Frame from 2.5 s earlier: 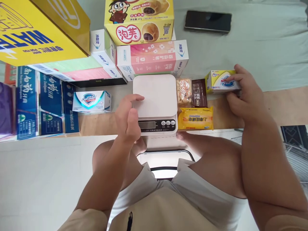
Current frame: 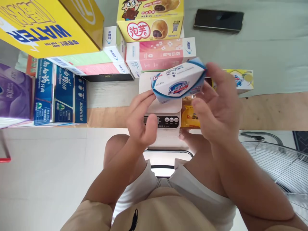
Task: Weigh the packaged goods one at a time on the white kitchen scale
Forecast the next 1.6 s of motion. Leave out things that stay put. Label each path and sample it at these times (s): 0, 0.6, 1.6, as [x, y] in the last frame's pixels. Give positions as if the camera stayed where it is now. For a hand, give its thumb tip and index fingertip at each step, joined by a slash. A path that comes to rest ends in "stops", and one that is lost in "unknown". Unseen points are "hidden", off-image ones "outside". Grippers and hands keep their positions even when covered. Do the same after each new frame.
blue and white Safeguard soap box: [179, 81] [261, 104] [237, 97]
left hand: [155, 115]/[164, 95] [238, 156]/[255, 135] [236, 151]/[244, 133]

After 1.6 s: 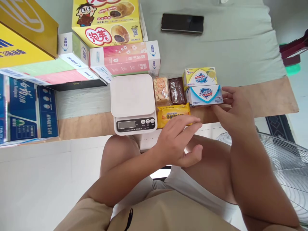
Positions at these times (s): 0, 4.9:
large yellow WATER box: [25, 32] [131, 92]
left hand: [200, 146]/[205, 129] [24, 75]/[96, 96]
right hand: [212, 107]/[218, 90] [137, 127]/[153, 63]

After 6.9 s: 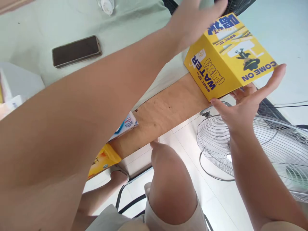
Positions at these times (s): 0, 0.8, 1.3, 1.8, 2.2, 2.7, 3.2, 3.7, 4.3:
large yellow WATER box: [229, 58] [96, 133] stops
yellow cream puff box: outside outside outside outside outside [1, 201] [15, 192] outside [138, 14]

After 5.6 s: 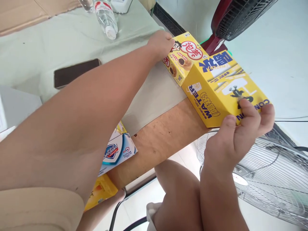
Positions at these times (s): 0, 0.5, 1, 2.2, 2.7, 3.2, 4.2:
left hand: [172, 31]/[168, 35] [166, 17]/[163, 21] unknown
right hand: [228, 118]/[239, 99] [229, 130]/[279, 103] unknown

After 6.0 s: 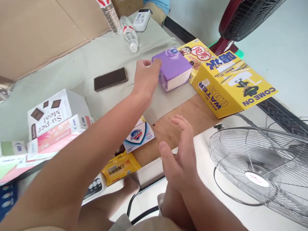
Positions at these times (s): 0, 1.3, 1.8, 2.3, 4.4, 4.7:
pink glass cup box: outside outside outside outside [196, 93] [196, 97]
left hand: [154, 65]/[149, 73] outside unknown
right hand: [162, 143]/[171, 121] outside outside outside unknown

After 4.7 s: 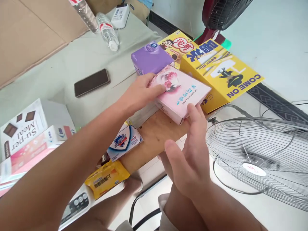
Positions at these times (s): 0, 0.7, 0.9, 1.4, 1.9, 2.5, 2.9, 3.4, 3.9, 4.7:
pink glass cup box: [180, 93] [182, 91] [183, 88] [186, 86] [186, 86] hidden hidden hidden hidden hidden
right hand: [162, 143]/[189, 101] [157, 145]/[180, 109] [158, 142]/[175, 107] [112, 208]/[104, 213] outside outside outside outside outside unknown

